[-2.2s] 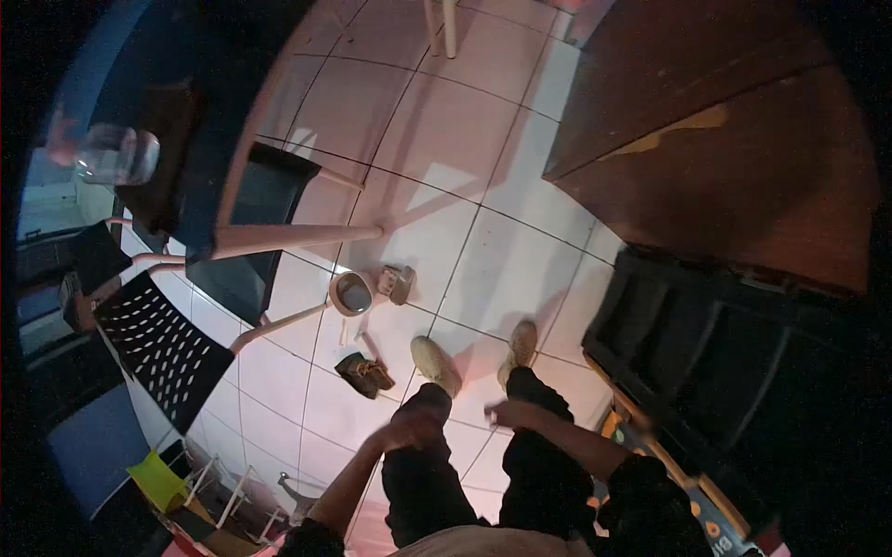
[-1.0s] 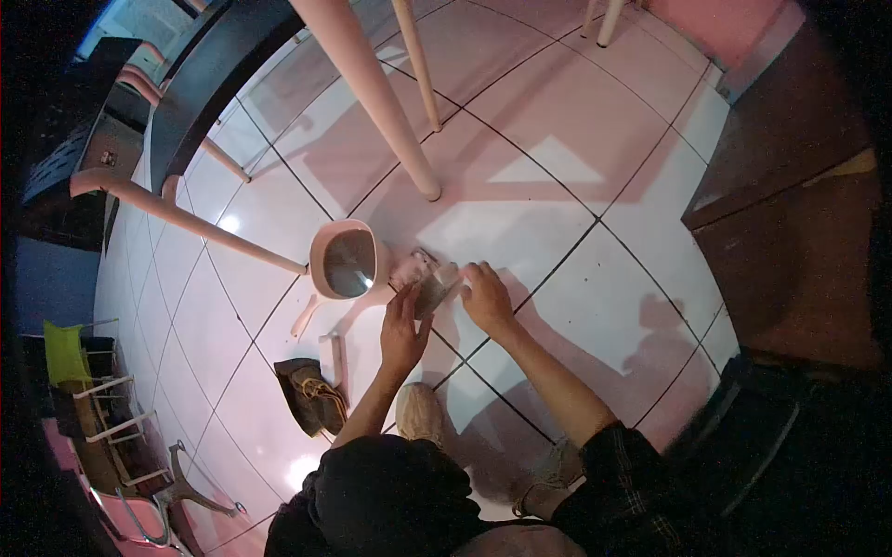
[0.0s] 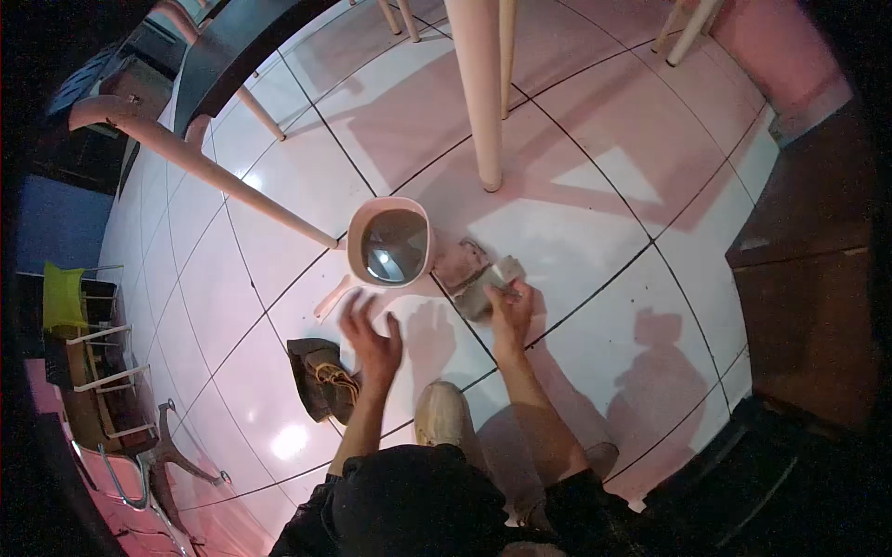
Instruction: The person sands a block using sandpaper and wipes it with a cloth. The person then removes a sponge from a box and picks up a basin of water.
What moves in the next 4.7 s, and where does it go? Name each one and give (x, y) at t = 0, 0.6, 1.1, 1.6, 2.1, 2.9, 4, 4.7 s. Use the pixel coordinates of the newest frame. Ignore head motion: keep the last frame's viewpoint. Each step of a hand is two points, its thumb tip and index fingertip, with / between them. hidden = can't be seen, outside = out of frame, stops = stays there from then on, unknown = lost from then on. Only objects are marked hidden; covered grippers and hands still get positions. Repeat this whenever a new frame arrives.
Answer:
block with grey sandpaper: (488, 288) (504, 282) (446, 212) (413, 152) (432, 233) (406, 188) (410, 205) (410, 205)
dirty folded cloth: (460, 263) (460, 263) (460, 263) (460, 263) (460, 263) (460, 263) (455, 257) (435, 183)
pink plastic water dipper: (390, 244) (391, 252) (374, 232) (359, 227) stops
left hand: (390, 316)/(371, 295) (389, 326)/(391, 340) (408, 286)/(416, 304) (366, 307)/(358, 299) (397, 242)/(432, 236) (423, 291)/(425, 274) (449, 314)/(454, 301) (434, 311)/(439, 302)
right hand: (489, 286)/(509, 279) (512, 280)/(524, 265) (442, 205)/(458, 186) (412, 151)/(427, 134) (438, 237)/(450, 221) (409, 187)/(419, 184) (472, 271)/(466, 248) (435, 194)/(448, 173)

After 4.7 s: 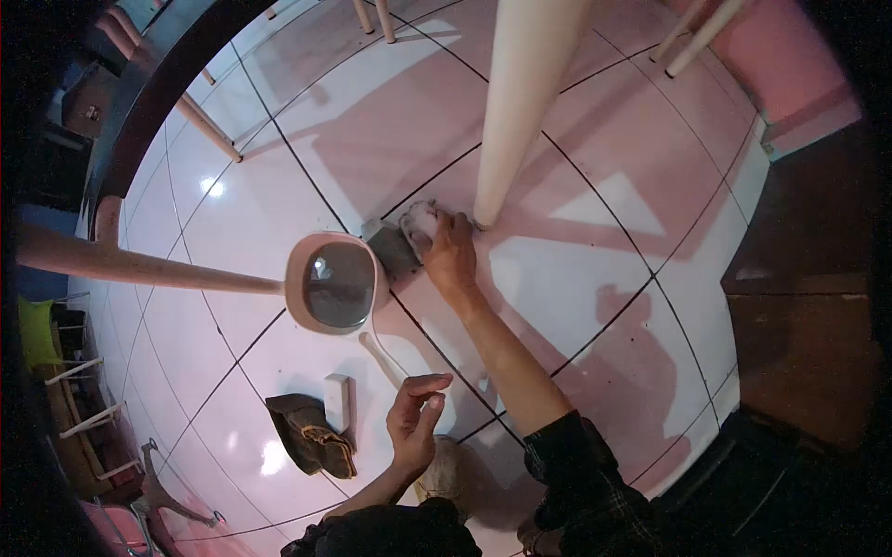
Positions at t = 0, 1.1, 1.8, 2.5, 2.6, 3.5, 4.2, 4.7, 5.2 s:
dirty folded cloth: (422, 227) (395, 263) hidden hidden hidden hidden hidden hidden hidden
left hand: (438, 398)/(442, 385) (241, 492)/(252, 454) unknown
right hand: (420, 237)/(435, 211) (684, 334)/(673, 307) outside unknown

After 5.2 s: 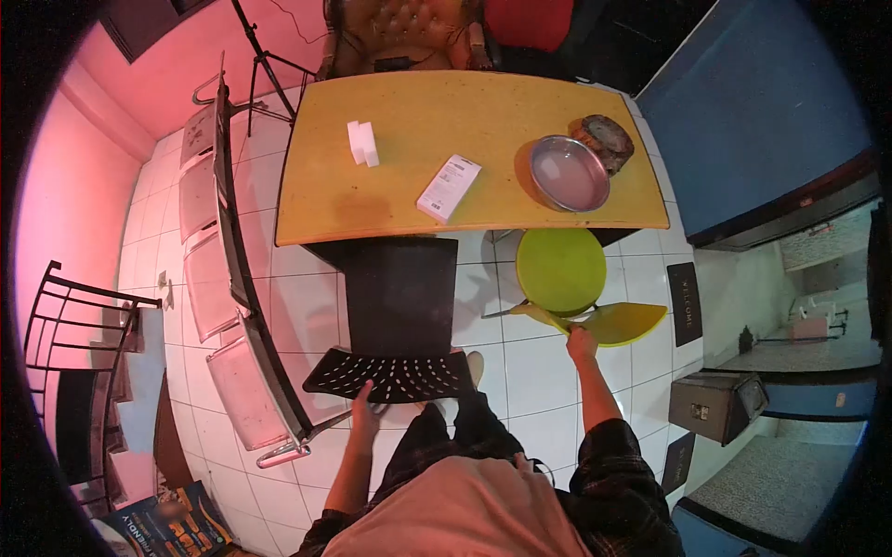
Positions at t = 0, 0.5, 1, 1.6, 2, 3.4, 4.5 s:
black chair with perforated back: (399, 317) (393, 323) (332, 355) stops
lime green chair: (569, 287) (560, 312) (563, 302) stops
white printed cardboard box: (449, 188) (449, 188) (448, 186) (391, 235) (374, 240) (296, 285) (304, 313)
left hand: (368, 382)/(374, 380) (393, 387)/(400, 387) (373, 363)/(385, 383) (389, 223)/(383, 222) (389, 229)/(357, 218) (322, 320)/(251, 251) (324, 349)/(278, 295)
right hand: (568, 338)/(569, 331) (549, 380)/(554, 374) (444, 187)/(480, 168) (397, 253)/(404, 199) (388, 226)/(384, 191) (280, 297)/(258, 261) (292, 307)/(296, 261)

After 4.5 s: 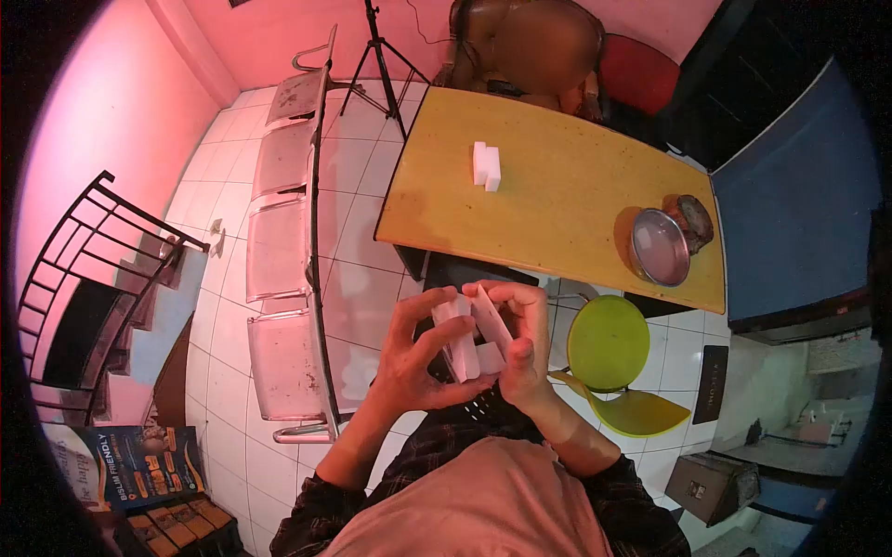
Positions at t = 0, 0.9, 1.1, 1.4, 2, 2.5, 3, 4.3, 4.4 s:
white printed cardboard box: (468, 338) (454, 332) (474, 325) (471, 340) (485, 333) (471, 329) stops
left hand: (489, 378)/(469, 323) (497, 366)/(455, 307) (470, 369)/(437, 285) (409, 324)/(431, 314) (456, 333)/(446, 313) (438, 304)/(429, 303) (422, 307)/(427, 305) (446, 305)/(446, 313) (446, 302)/(444, 313)
right hand: (526, 350)/(489, 293) (478, 330)/(471, 303) (507, 293)/(488, 290) (509, 306)/(495, 284) (539, 332)/(503, 307) (490, 331)/(514, 304) (460, 358)/(487, 317) (477, 326)/(480, 305) (474, 327)/(477, 305)

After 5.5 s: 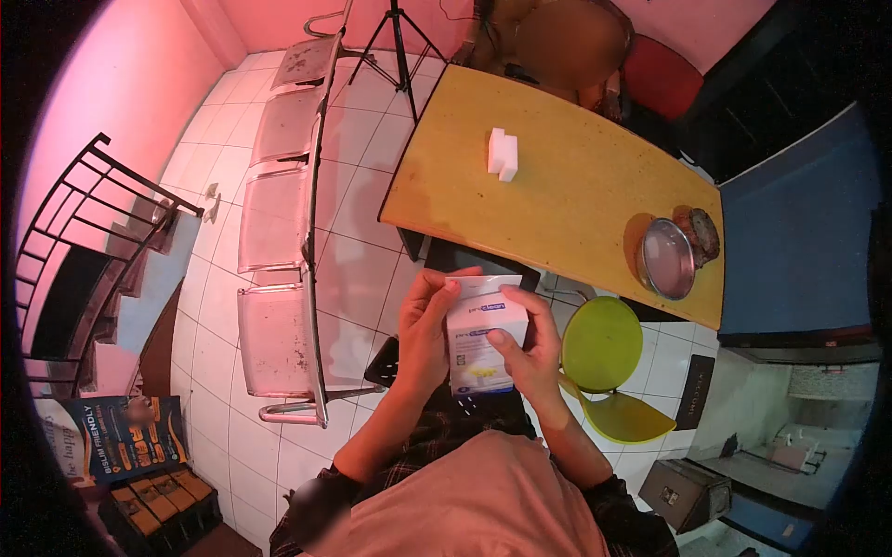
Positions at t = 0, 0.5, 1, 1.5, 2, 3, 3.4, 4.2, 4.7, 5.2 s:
white printed cardboard box: (484, 334) (475, 320) (469, 322) (465, 321) (461, 321) (425, 201) (426, 189) stops
stack of white sponges: (503, 155) (503, 155) (503, 155) (503, 155) (503, 155) (498, 155) (440, 178) (427, 187) (423, 196) (418, 198)
left hand: (450, 284)/(453, 286) (479, 315)/(465, 285) (473, 309)/(461, 277) (469, 306)/(457, 281) (463, 299)/(451, 279) (433, 165)/(423, 151) (411, 188)/(415, 186) (404, 200)/(404, 193) (392, 208)/(400, 198) (393, 221)/(394, 205)
right hand: (488, 336)/(506, 295) (479, 304)/(498, 272) (467, 315)/(489, 282) (463, 313)/(482, 285) (456, 309)/(469, 281) (497, 151)/(521, 147) (455, 181)/(451, 182) (434, 188)/(446, 185) (423, 202)/(445, 194) (419, 205)/(441, 196)

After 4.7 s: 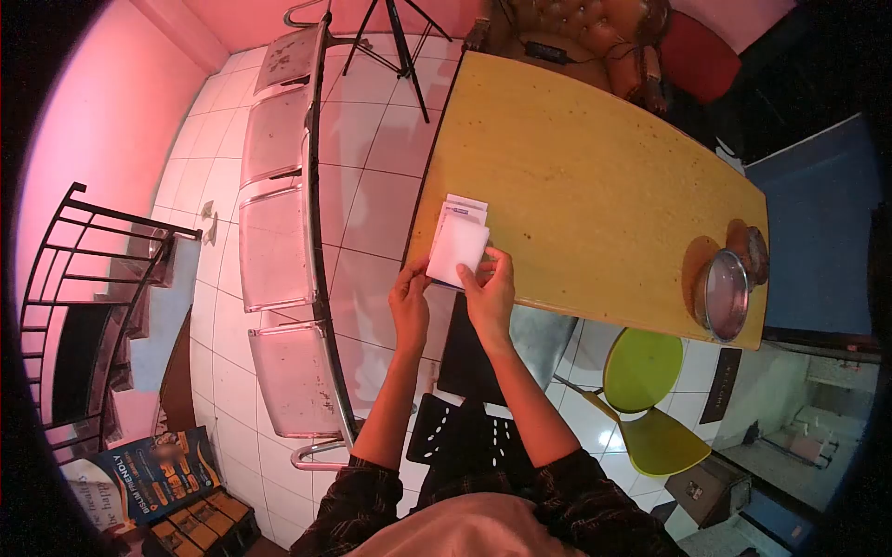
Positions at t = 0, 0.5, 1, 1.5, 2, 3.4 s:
round metal basin: (725, 295) (725, 295) (725, 295) (723, 297) (704, 328) outside
left hand: (419, 275)/(427, 258) (421, 291)/(420, 266) (406, 355)/(404, 328) (551, 379)/(551, 361) (587, 415)/(591, 397) outside
right hand: (461, 268)/(488, 251) (456, 272)/(482, 254) (707, 335)/(705, 340) (713, 331)/(719, 322) (705, 364)/(712, 350) outside

